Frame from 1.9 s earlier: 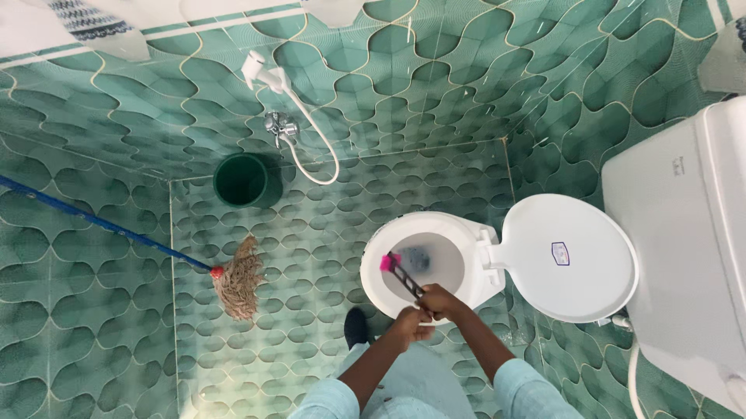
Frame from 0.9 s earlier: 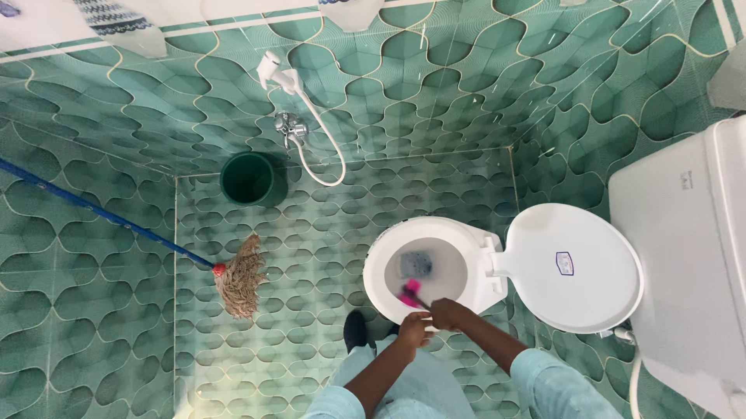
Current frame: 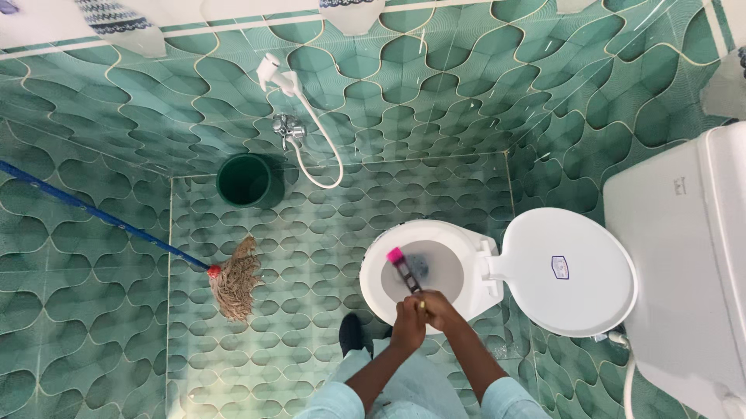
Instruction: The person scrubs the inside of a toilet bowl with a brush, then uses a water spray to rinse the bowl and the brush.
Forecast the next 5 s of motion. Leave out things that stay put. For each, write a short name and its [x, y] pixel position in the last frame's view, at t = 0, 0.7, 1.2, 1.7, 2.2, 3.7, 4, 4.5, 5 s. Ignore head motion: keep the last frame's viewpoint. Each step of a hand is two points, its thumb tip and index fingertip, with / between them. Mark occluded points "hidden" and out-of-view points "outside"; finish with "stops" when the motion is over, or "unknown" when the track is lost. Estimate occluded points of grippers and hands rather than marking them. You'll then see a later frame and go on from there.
toilet brush with pink bristles and black handle: [409, 278] [426, 306] [414, 290] [426, 285] [418, 284] [402, 305] [400, 281] [420, 304] [380, 289]
left hand: [424, 308]/[418, 303] [433, 323]/[429, 326] [417, 330]/[417, 317] [412, 344]/[411, 331] [395, 356]/[396, 353] [356, 324]/[361, 320] [352, 325]/[367, 312] stops
right hand: [413, 293]/[412, 297] [439, 326]/[440, 328] [420, 312]/[424, 315] [429, 306]/[430, 308] [420, 293]/[417, 302] [398, 322]/[400, 321] [399, 293]/[395, 293] [416, 312]/[416, 312] [371, 306]/[369, 311]

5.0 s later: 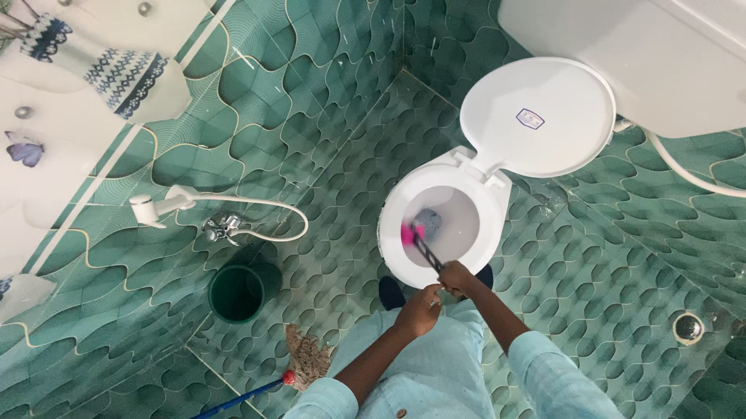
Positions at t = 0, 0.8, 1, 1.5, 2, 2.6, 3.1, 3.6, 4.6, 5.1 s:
toilet brush with pink bristles and black handle: [429, 255] [454, 220] [430, 239] [460, 221] [458, 239] [461, 239] [451, 227] [450, 244] [433, 248] [465, 243]
left hand: [439, 305]/[438, 286] [436, 306]/[436, 289] [437, 305]/[436, 286] [437, 301]/[436, 284] [432, 298]/[430, 281] [440, 300]/[440, 288] [422, 301]/[420, 295] [425, 301]/[424, 293] [449, 310]/[452, 300] [448, 315]/[453, 304]
right hand: [436, 273]/[439, 279] [452, 234]/[452, 235] [431, 260]/[437, 269] [471, 228]/[471, 230] [477, 253]/[479, 255] [481, 258]/[482, 260] [456, 242]/[460, 242] [462, 256]/[458, 267] [452, 267]/[441, 272] [490, 250]/[498, 246]

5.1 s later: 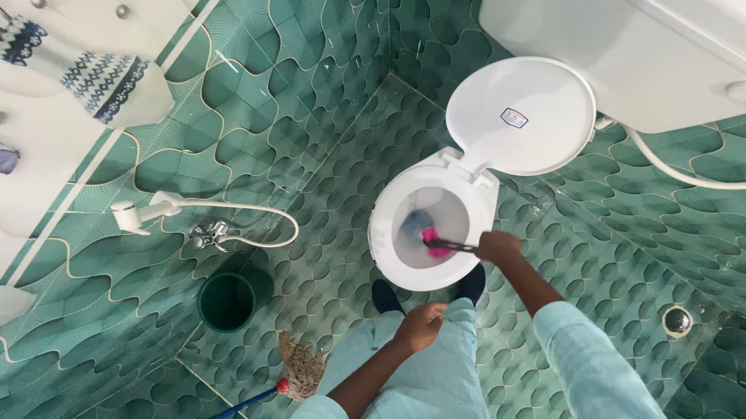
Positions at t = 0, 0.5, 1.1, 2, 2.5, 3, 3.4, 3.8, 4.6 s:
toilet brush with pink bristles and black handle: [455, 246] [446, 232] [429, 258] [442, 232] [437, 259] [437, 248] [434, 240] [438, 240] [450, 249]
left hand: [440, 318]/[444, 307] [422, 320]/[422, 308] [414, 330]/[413, 319] [461, 304]/[467, 280] [467, 306]/[457, 264] [456, 296]/[453, 256] [442, 297]/[430, 269] [425, 313]/[420, 293] [457, 306]/[457, 295]
right hand: [479, 252]/[487, 247] [461, 242]/[463, 244] [435, 268]/[437, 277] [440, 247]/[437, 257] [460, 289]/[463, 275] [448, 275]/[453, 267] [431, 256]/[436, 255] [437, 252]/[442, 256] [456, 260]/[457, 266]

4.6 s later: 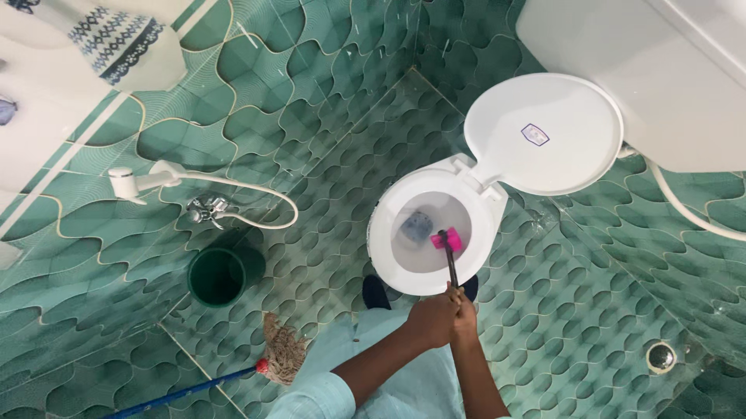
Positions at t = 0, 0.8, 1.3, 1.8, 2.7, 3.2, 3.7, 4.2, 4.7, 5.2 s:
toilet brush with pink bristles and black handle: [451, 265] [439, 260] [424, 250] [427, 251] [443, 279] [453, 238] [499, 244] [446, 233] [483, 227] [390, 260]
left hand: [451, 325]/[452, 313] [463, 315]/[468, 311] [444, 294]/[433, 279] [417, 310]/[417, 298] [441, 319]/[437, 305] [477, 316]/[475, 302] [524, 331]/[507, 305] [496, 310]/[488, 287] [506, 309]/[503, 288] [441, 340]/[430, 302]
right hand: [453, 277]/[455, 283] [450, 281]/[450, 279] [435, 270]/[440, 268] [426, 266]/[431, 268] [452, 328]/[445, 321] [467, 279]/[478, 265] [500, 281]/[505, 275] [468, 268]/[468, 246] [485, 269]/[490, 244] [417, 290]/[416, 266]

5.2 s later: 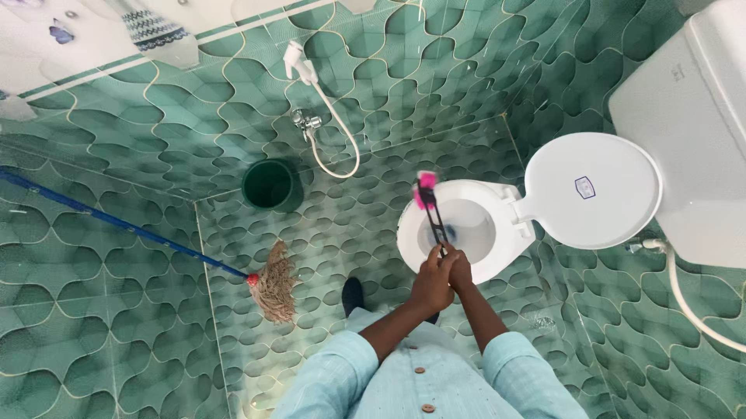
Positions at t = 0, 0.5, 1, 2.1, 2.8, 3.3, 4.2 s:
toilet brush with pink bristles and black handle: [435, 220] [449, 227] [435, 229] [508, 272] [446, 307] [393, 292] [386, 293]
left hand: [446, 290]/[455, 255] [445, 287]/[455, 260] [430, 279]/[428, 273] [490, 318]/[493, 317] [414, 354]/[418, 349] [356, 339]/[358, 337] [352, 338]/[352, 342]
right hand: [438, 259]/[445, 243] [444, 257]/[441, 255] [425, 255]/[425, 257] [495, 290]/[499, 289] [429, 319]/[433, 322] [374, 307]/[375, 311] [369, 311]/[370, 312]

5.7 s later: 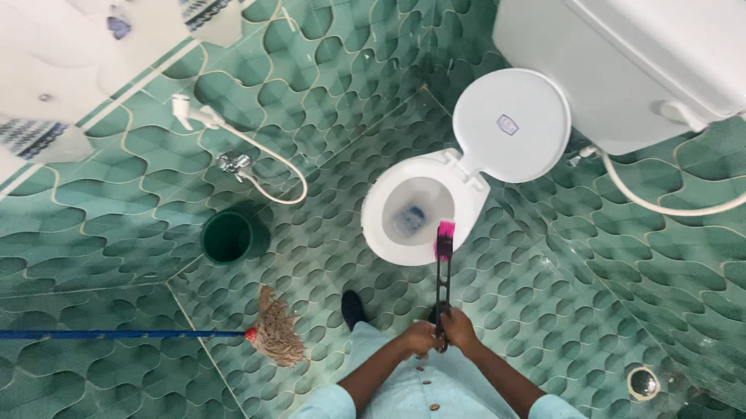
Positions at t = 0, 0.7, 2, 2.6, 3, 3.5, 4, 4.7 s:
toilet brush with pink bristles and black handle: [444, 279] [361, 260] [395, 207] [382, 213] [412, 209] [405, 209] [372, 230] [402, 283]
left hand: [445, 344]/[444, 344] [353, 322]/[352, 322] [380, 255]/[376, 251] [378, 274]/[376, 274] [398, 260]/[396, 260] [398, 261]/[394, 262] [388, 285]/[386, 284] [434, 351]/[426, 337]
right hand: [439, 309]/[441, 316] [350, 287]/[355, 289] [385, 229]/[388, 233] [378, 241]/[381, 242] [403, 231]/[405, 236] [398, 230]/[399, 234] [379, 260]/[378, 262] [418, 316]/[417, 317]

